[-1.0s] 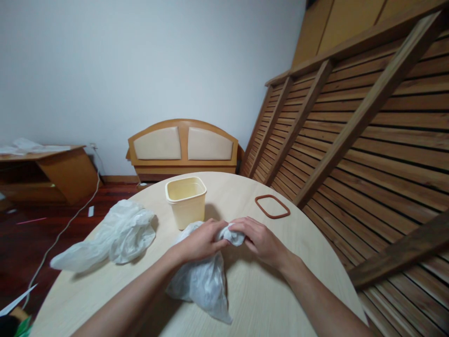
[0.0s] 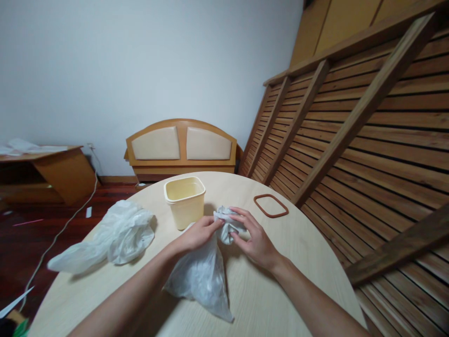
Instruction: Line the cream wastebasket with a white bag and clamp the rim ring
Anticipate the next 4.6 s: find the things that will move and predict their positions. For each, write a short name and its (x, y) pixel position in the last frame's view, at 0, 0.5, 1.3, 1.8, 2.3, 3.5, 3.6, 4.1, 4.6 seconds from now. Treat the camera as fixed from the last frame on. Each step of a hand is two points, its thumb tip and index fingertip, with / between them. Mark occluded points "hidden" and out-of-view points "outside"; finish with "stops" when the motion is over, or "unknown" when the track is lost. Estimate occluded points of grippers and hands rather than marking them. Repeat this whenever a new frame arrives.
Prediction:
filled white plastic bag: (203, 276) (205, 277) (210, 280) (210, 279) (210, 278) (211, 275) (211, 275) (211, 272) (211, 270)
left hand: (224, 220)/(226, 232) (216, 226)/(215, 230) (230, 236)/(229, 231) (223, 229)/(229, 221) (224, 228)/(228, 222) (230, 229)/(224, 216) (229, 229)/(224, 215) (228, 227)/(223, 221) (227, 226)/(222, 220)
right hand: (233, 232)/(227, 218) (236, 231)/(231, 227) (232, 231)/(231, 228) (235, 228)/(231, 226) (231, 226)/(233, 223) (234, 227)/(229, 228) (234, 230)/(227, 229) (227, 228)/(223, 225) (230, 226)/(227, 225)

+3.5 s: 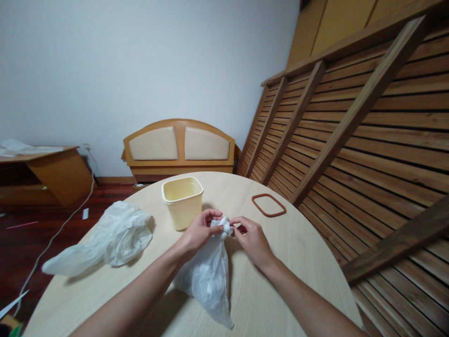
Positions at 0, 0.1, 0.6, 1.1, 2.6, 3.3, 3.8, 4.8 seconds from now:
filled white plastic bag: (208, 275) (208, 275) (208, 272) (209, 270) (211, 274) (217, 269) (219, 268) (230, 256)
left hand: (228, 229)/(222, 216) (227, 229)/(221, 215) (225, 227)/(221, 221) (224, 226)/(219, 220) (226, 231)/(226, 223) (229, 229)/(233, 231) (221, 255)/(217, 218) (225, 261)/(230, 227)
right hand: (232, 227)/(227, 228) (231, 230)/(224, 229) (225, 228)/(221, 225) (228, 226)/(225, 225) (226, 233)/(222, 230) (233, 223)/(231, 216) (229, 239)/(221, 229) (228, 272)/(221, 223)

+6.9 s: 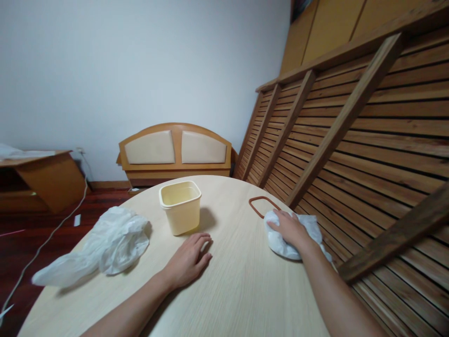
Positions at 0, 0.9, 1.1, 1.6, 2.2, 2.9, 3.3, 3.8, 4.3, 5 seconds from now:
empty white plastic bag: (102, 247) (102, 247) (102, 247) (91, 250) (159, 273) (204, 260) (218, 249) (214, 257) (215, 264) (213, 265)
left hand: (209, 253)/(213, 242) (208, 255)/(212, 246) (209, 255)/(213, 247) (148, 218)/(140, 210) (187, 261)/(186, 264) (202, 264)/(205, 248) (218, 278)/(220, 261) (215, 262)/(211, 249) (203, 247)/(205, 251) (198, 239)/(198, 242)
right hand: (270, 221)/(272, 211) (265, 234)/(270, 214) (251, 221)/(251, 211) (226, 241)/(224, 227) (227, 242)/(225, 228) (232, 243)/(224, 242) (242, 225)/(233, 223) (217, 253)/(209, 242) (218, 249)/(217, 240) (233, 227)/(229, 225)

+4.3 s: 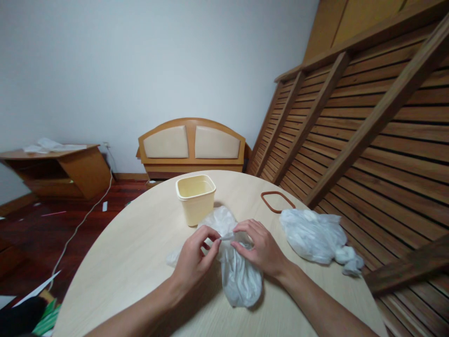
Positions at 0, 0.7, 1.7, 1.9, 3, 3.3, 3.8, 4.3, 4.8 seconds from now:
empty white plastic bag: (231, 256) (228, 257) (226, 264) (225, 264) (225, 263) (231, 252) (245, 240) (241, 241) (237, 242)
left hand: (219, 239)/(220, 243) (214, 231)/(214, 234) (210, 229)/(211, 232) (210, 229)/(210, 232) (207, 226)/(207, 228) (205, 223)/(205, 225) (220, 246)/(224, 229) (208, 243)/(214, 238) (207, 230)/(209, 231)
right hand: (233, 243)/(233, 234) (250, 223)/(245, 220) (232, 254)/(239, 241) (235, 241)/(236, 241) (251, 245)/(244, 234) (257, 218)/(255, 213) (283, 207)/(274, 208) (263, 220)/(258, 212) (255, 246)/(253, 221)

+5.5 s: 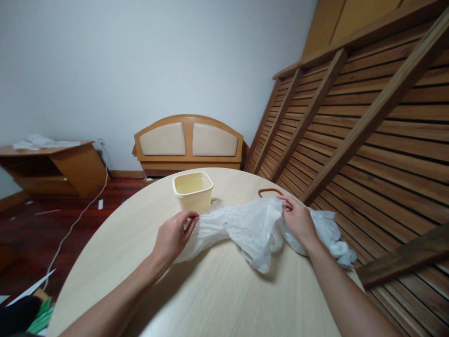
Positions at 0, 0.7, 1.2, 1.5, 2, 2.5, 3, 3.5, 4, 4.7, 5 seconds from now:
empty white plastic bag: (235, 229) (222, 235) (228, 224) (226, 223) (223, 227) (229, 224) (228, 224) (225, 226) (227, 224) (239, 217) (242, 219)
left hand: (195, 219)/(197, 220) (187, 215)/(189, 215) (184, 213)/(185, 212) (182, 213)/(184, 213) (183, 213)/(184, 212) (203, 231)/(205, 220) (187, 217)/(191, 212) (186, 218)/(189, 215) (184, 216)/(187, 214) (211, 243)/(208, 223) (195, 230)/(200, 221)
right hand: (280, 203)/(276, 198) (241, 262)/(237, 266) (277, 204)/(271, 202) (277, 205)/(268, 197) (261, 231)/(250, 222) (269, 215)/(265, 219) (281, 200)/(276, 199) (260, 218)/(256, 211) (266, 216)/(260, 217) (274, 215)/(284, 185) (280, 208)/(280, 206)

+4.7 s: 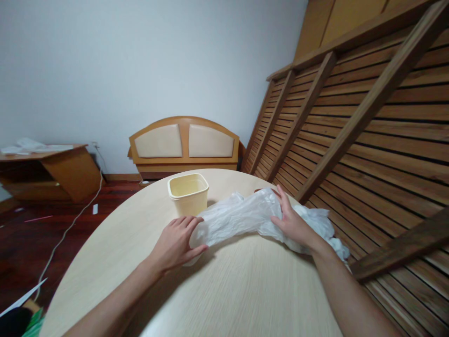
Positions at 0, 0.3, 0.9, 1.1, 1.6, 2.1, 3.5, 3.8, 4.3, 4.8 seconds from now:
empty white plastic bag: (234, 217) (238, 218) (229, 220) (229, 215) (229, 222) (228, 215) (231, 221) (226, 221) (224, 227) (224, 228)
left hand: (206, 244)/(203, 224) (190, 231)/(196, 222) (180, 218)/(180, 215) (179, 217)/(179, 215) (207, 242)/(211, 234) (193, 222)/(195, 223) (198, 233)/(204, 232) (188, 219)/(194, 220) (226, 276)/(238, 259) (199, 241)/(207, 247)
right hand: (268, 214)/(277, 184) (274, 207)/(275, 205) (269, 208)/(275, 201) (278, 200)/(282, 191) (269, 203)/(272, 200) (266, 207)/(267, 191) (256, 221)/(253, 208) (257, 217)/(249, 213) (257, 213)/(250, 210) (262, 215)/(253, 212)

